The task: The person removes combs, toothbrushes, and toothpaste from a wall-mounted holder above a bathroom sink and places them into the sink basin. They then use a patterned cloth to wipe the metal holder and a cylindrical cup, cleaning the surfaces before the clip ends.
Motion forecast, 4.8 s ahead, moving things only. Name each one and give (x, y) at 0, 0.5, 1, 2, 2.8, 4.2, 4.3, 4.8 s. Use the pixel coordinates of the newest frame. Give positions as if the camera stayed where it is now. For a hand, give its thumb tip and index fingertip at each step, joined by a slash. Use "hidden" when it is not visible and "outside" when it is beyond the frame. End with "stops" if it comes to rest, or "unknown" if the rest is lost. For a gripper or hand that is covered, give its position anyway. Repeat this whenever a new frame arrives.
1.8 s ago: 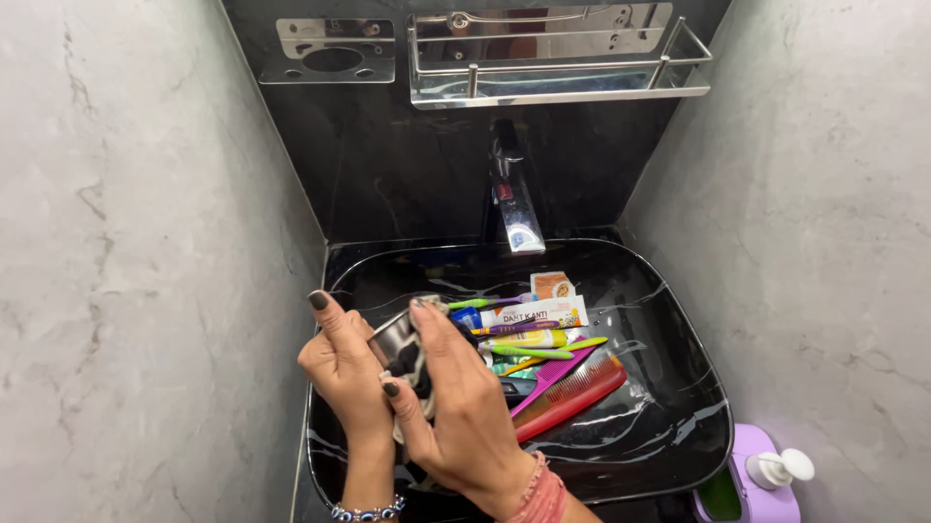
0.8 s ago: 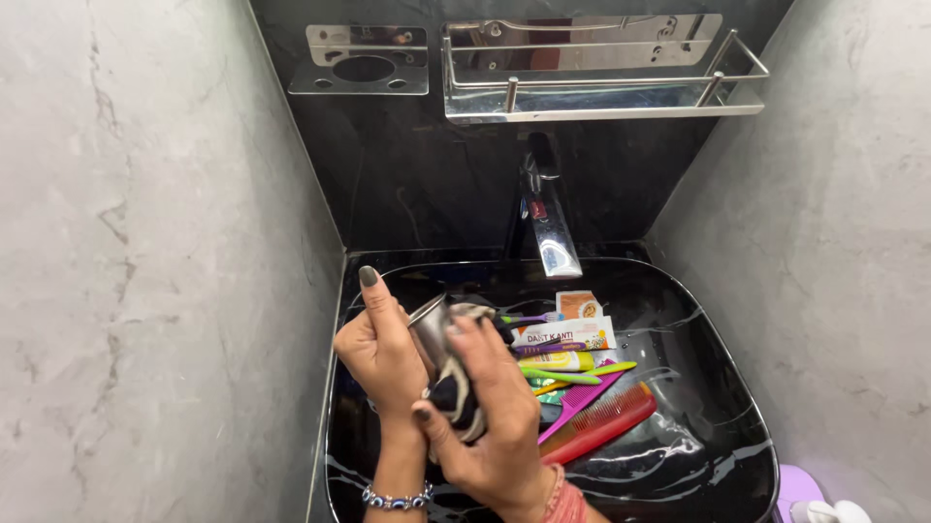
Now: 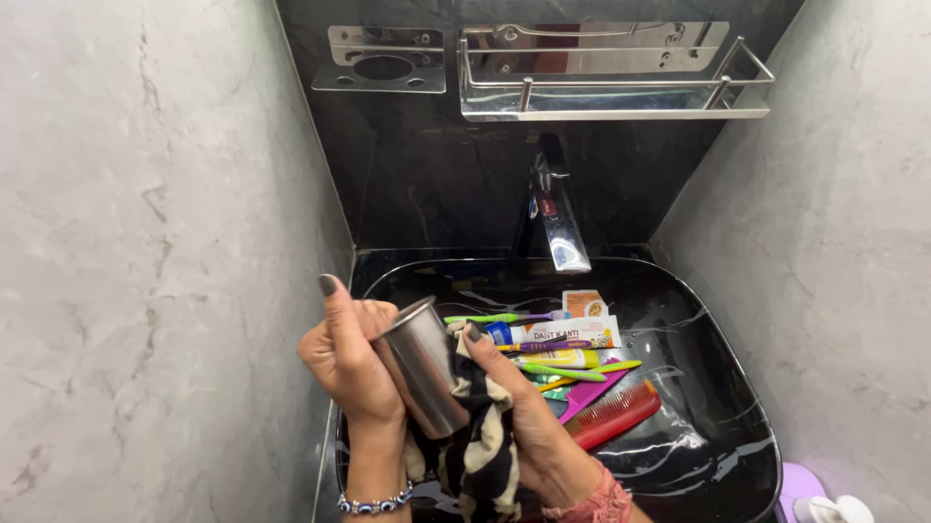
stainless steel cup: (423, 368) (445, 342) (432, 332) (386, 338) (420, 328) (446, 342) (447, 362) (438, 383)
black and cream patterned cloth: (480, 433) (491, 426) (449, 389) (423, 408) (443, 365) (452, 386) (471, 393) (489, 430)
left hand: (325, 286)/(360, 360) (365, 284)/(408, 323) (395, 265)/(426, 346) (264, 289)/(339, 359) (380, 273)/(408, 355) (411, 272)/(426, 350) (402, 278)/(413, 359) (340, 294)/(380, 374)
right hand: (477, 334)/(435, 350) (464, 360)/(471, 315) (425, 385)/(465, 301) (429, 402)/(463, 322) (450, 367)/(450, 295) (476, 341)/(478, 280) (496, 312)/(468, 271) (489, 326)/(439, 313)

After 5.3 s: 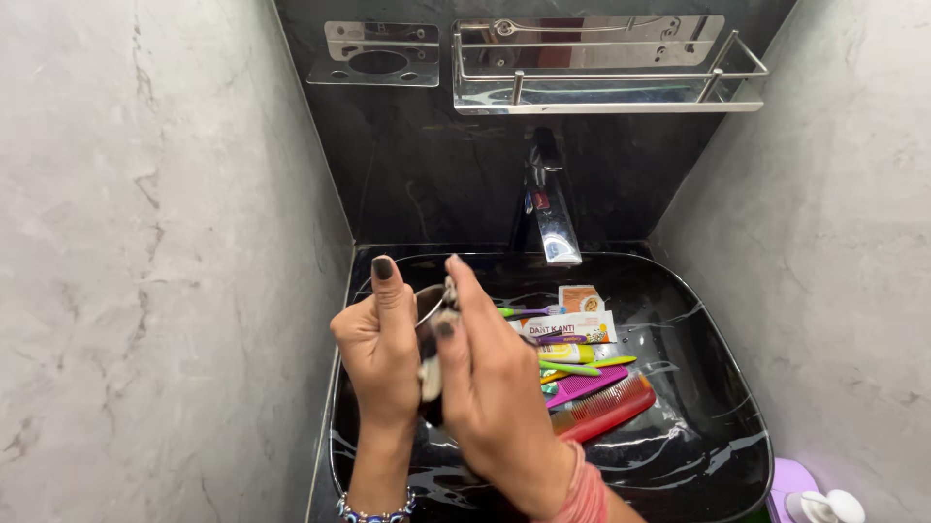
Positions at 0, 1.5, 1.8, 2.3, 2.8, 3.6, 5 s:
stainless steel cup: (428, 323) (435, 330) (445, 372) (439, 358) (408, 326) (410, 344) (483, 318)
black and cream patterned cloth: (432, 373) (435, 375) (490, 395) (475, 400) (423, 390) (456, 393) (498, 363)
left hand: (383, 267)/(398, 351) (399, 259)/(410, 338) (385, 281)/(400, 365) (385, 269)/(400, 355) (366, 270)/(378, 351) (309, 302)/(378, 361) (488, 304)/(491, 300)
right hand: (451, 324)/(458, 267) (457, 342)/(468, 278) (482, 287)/(433, 280) (488, 310)/(460, 275) (443, 315)/(438, 267) (496, 346)/(456, 326) (533, 271)/(477, 266)

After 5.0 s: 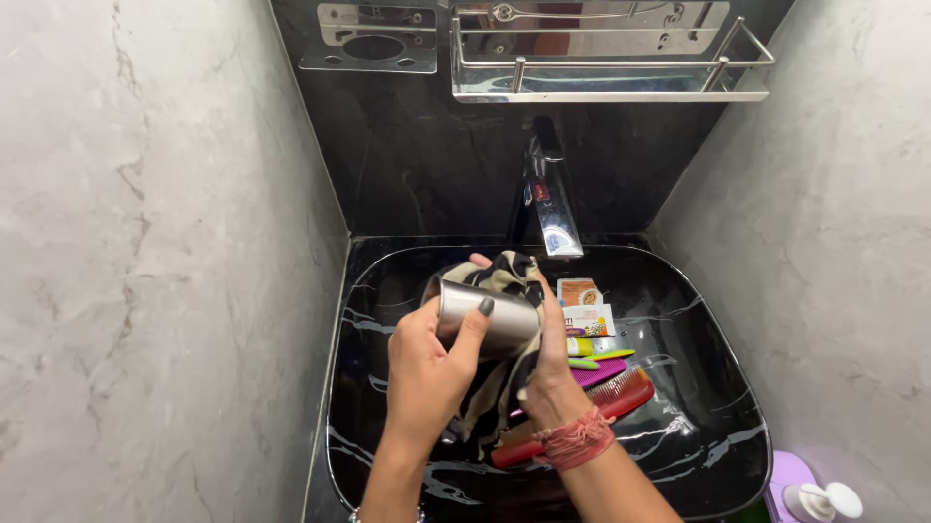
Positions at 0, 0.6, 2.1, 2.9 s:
stainless steel cup: (483, 317) (470, 322) (458, 349) (498, 356)
black and cream patterned cloth: (498, 363) (498, 351) (489, 361) (500, 442)
left hand: (487, 303)/(491, 298) (483, 319)/(483, 318) (396, 294)/(423, 358) (494, 304)/(479, 348)
right hand: (534, 267)/(476, 263) (526, 254)/(475, 236) (541, 323)/(507, 282) (519, 311)/(487, 330)

